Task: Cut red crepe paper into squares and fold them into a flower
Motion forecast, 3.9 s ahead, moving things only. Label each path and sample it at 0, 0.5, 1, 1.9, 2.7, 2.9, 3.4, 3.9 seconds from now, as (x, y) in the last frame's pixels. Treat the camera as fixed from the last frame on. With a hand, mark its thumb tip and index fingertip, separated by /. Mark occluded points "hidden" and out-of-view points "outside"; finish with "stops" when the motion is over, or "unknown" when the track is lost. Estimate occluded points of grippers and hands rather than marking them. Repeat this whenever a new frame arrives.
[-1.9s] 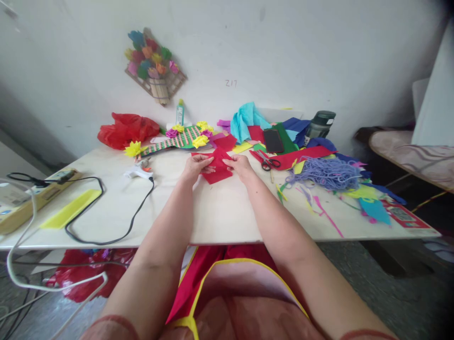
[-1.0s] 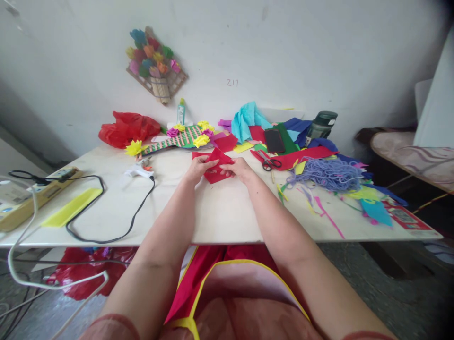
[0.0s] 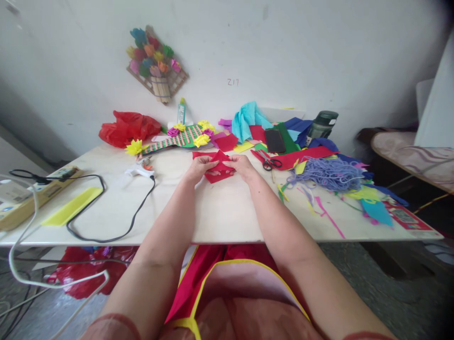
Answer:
left hand: (220, 163)/(219, 164) (218, 164)/(219, 160) (215, 164)/(218, 159) (211, 159)/(218, 156) (219, 157)/(217, 165) (216, 154)/(219, 163) (212, 161)/(218, 158) (215, 162)/(218, 161)

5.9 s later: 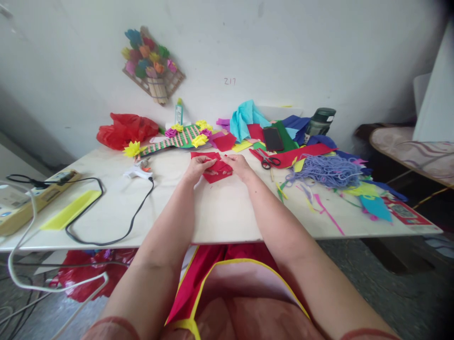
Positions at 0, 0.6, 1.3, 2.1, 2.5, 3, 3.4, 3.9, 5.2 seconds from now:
right hand: (220, 156)/(221, 163) (220, 160)/(223, 164) (218, 164)/(220, 165) (219, 164)/(221, 163) (221, 164)/(222, 162) (224, 163)/(222, 158) (225, 163)/(222, 159) (227, 163)/(222, 160) (220, 165)/(219, 161)

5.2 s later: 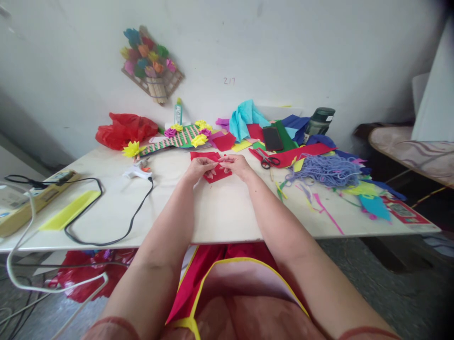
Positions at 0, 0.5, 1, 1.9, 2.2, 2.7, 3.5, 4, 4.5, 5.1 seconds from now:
left hand: (220, 164)/(216, 167) (220, 165)/(216, 168) (209, 153)/(207, 161) (215, 158)/(213, 164) (213, 157)/(212, 161) (216, 162)/(213, 166) (217, 162)/(214, 167) (214, 158)/(212, 165) (212, 154)/(211, 161) (210, 155)/(203, 160)
right hand: (219, 164)/(219, 161) (219, 163)/(223, 167) (224, 157)/(227, 162) (221, 158)/(225, 165) (220, 158)/(225, 166) (216, 165)/(221, 170) (214, 166)/(217, 171) (214, 166)/(214, 170) (215, 164)/(216, 169) (215, 164)/(218, 169)

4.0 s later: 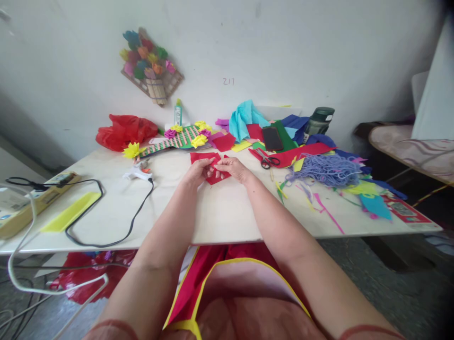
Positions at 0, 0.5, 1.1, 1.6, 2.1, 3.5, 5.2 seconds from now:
red crepe paper square pleated into a strip: (213, 164) (213, 163) (212, 163) (213, 162) (214, 163) (239, 154) hidden
red crepe paper square: (214, 175) (214, 175) (214, 175) (214, 175) (214, 175) (213, 168) (212, 162)
left hand: (214, 159)/(212, 166) (211, 155)/(211, 162) (210, 156)/(203, 161) (214, 156)/(207, 162) (216, 158)/(214, 162) (203, 159)/(202, 161) (200, 149)/(201, 152)
right hand: (214, 166)/(214, 171) (215, 164)/(216, 170) (214, 164)/(218, 170) (215, 163)/(217, 167) (213, 165)/(216, 167) (243, 154)/(240, 153) (225, 158)/(226, 160)

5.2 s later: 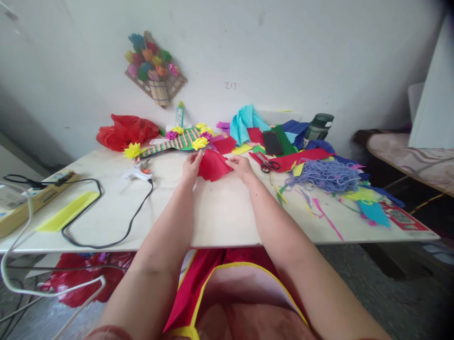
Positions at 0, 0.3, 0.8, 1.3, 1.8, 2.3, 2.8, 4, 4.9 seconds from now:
red crepe paper square: (214, 165) (213, 170) (214, 172) (216, 177) (216, 178) (217, 179) (217, 178) stops
left hand: (201, 152)/(202, 154) (206, 153)/(205, 152) (208, 154)/(206, 162) (215, 160)/(208, 168) (214, 158)/(212, 168) (215, 166)/(215, 167) (215, 165)/(216, 165) (209, 166)/(214, 161) (215, 167)/(217, 160)

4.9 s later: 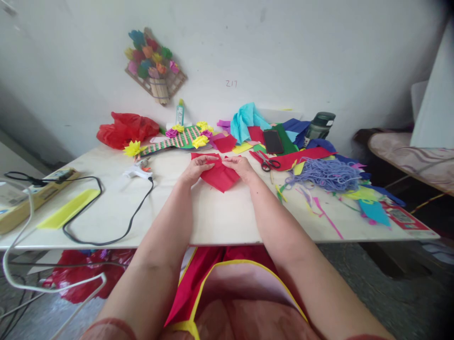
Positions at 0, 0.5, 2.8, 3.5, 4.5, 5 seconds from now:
left hand: (215, 166)/(217, 158) (216, 165)/(218, 163) (219, 167)/(215, 169) (215, 159)/(211, 164) stops

